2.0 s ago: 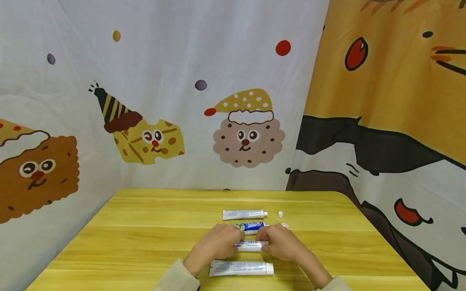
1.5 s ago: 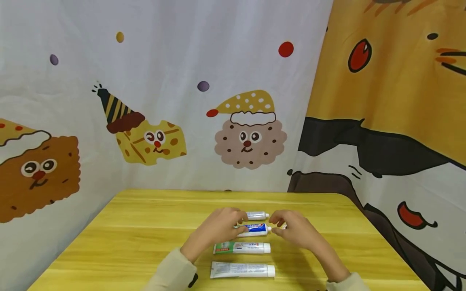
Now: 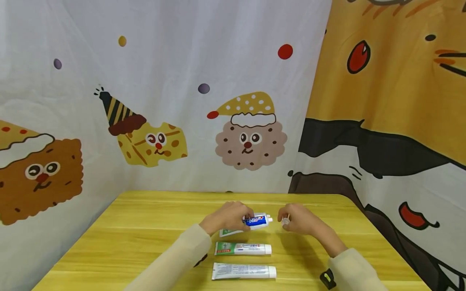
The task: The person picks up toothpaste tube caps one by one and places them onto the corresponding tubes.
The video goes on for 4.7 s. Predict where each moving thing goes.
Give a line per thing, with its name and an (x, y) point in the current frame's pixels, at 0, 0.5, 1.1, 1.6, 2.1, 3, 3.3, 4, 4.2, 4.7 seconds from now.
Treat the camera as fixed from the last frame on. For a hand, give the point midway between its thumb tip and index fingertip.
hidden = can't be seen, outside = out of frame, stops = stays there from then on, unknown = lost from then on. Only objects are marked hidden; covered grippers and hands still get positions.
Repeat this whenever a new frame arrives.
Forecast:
wide white toothpaste cap: (285, 221) (283, 218) (275, 217) (276, 218) (273, 220) (275, 224) stops
right hand: (283, 225) (280, 222) (276, 220) (276, 219) (273, 222) (276, 221) (278, 218) (274, 225) stops

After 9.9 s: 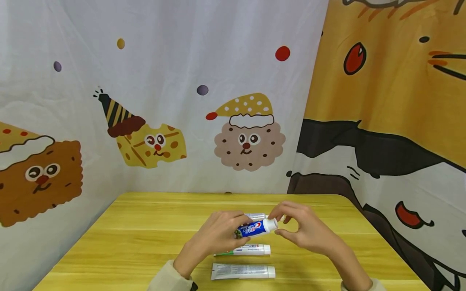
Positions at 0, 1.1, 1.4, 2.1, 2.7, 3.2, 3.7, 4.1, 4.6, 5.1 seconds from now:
blue and green toothpaste tube: (245, 231) (246, 231) (246, 232) (248, 230) (244, 225) (243, 221) (245, 224) stops
left hand: (253, 234) (254, 233) (254, 234) (254, 233) (255, 229) (250, 230) (247, 234) (246, 234) (249, 232) (252, 214)
right hand: (274, 228) (271, 225) (272, 227) (270, 225) (267, 224) (267, 226) (264, 229) (262, 232) (262, 230) (278, 212)

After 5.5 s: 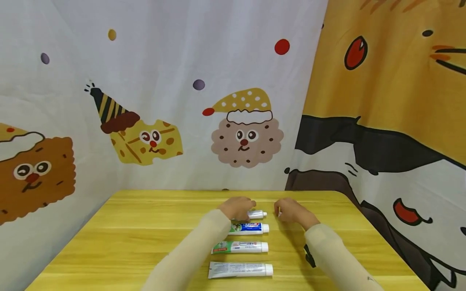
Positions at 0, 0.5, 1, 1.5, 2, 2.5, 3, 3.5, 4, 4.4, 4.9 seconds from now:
small silver-white toothpaste tube: (250, 215) (252, 213) (250, 199) (243, 202) (237, 221) (235, 228) (234, 232) stops
small white toothpaste cap: (279, 213) (280, 207) (280, 200) (279, 200) (275, 215) (268, 214) (265, 219) stops
left hand: (254, 216) (252, 217) (254, 202) (247, 205) (244, 223) (245, 229) stops
right hand: (280, 218) (282, 216) (278, 203) (277, 201) (273, 217) (270, 217) (266, 222) (264, 225) (265, 222) (267, 220) (266, 225)

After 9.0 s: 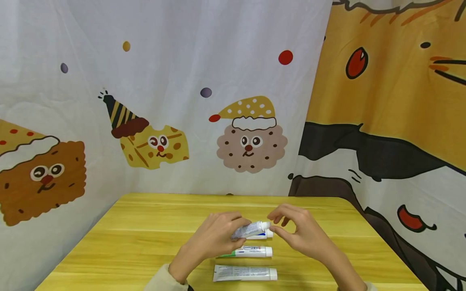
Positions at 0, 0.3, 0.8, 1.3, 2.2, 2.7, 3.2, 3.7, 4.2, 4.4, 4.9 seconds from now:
small silver-white toothpaste tube: (245, 231) (245, 231) (245, 231) (245, 231) (246, 231) (247, 234) (248, 235) (246, 231) (246, 222) (247, 214) (248, 215)
small white toothpaste cap: (267, 225) (268, 225) (268, 225) (268, 225) (269, 226) (271, 229) (273, 231) (273, 228) (270, 220) (270, 213) hidden
left hand: (250, 234) (250, 234) (250, 234) (250, 234) (251, 234) (252, 238) (253, 238) (248, 235) (246, 225) (247, 217) (247, 217)
right hand: (270, 226) (272, 228) (271, 228) (270, 227) (271, 229) (271, 232) (262, 236) (263, 232) (263, 223) (262, 216) (261, 217)

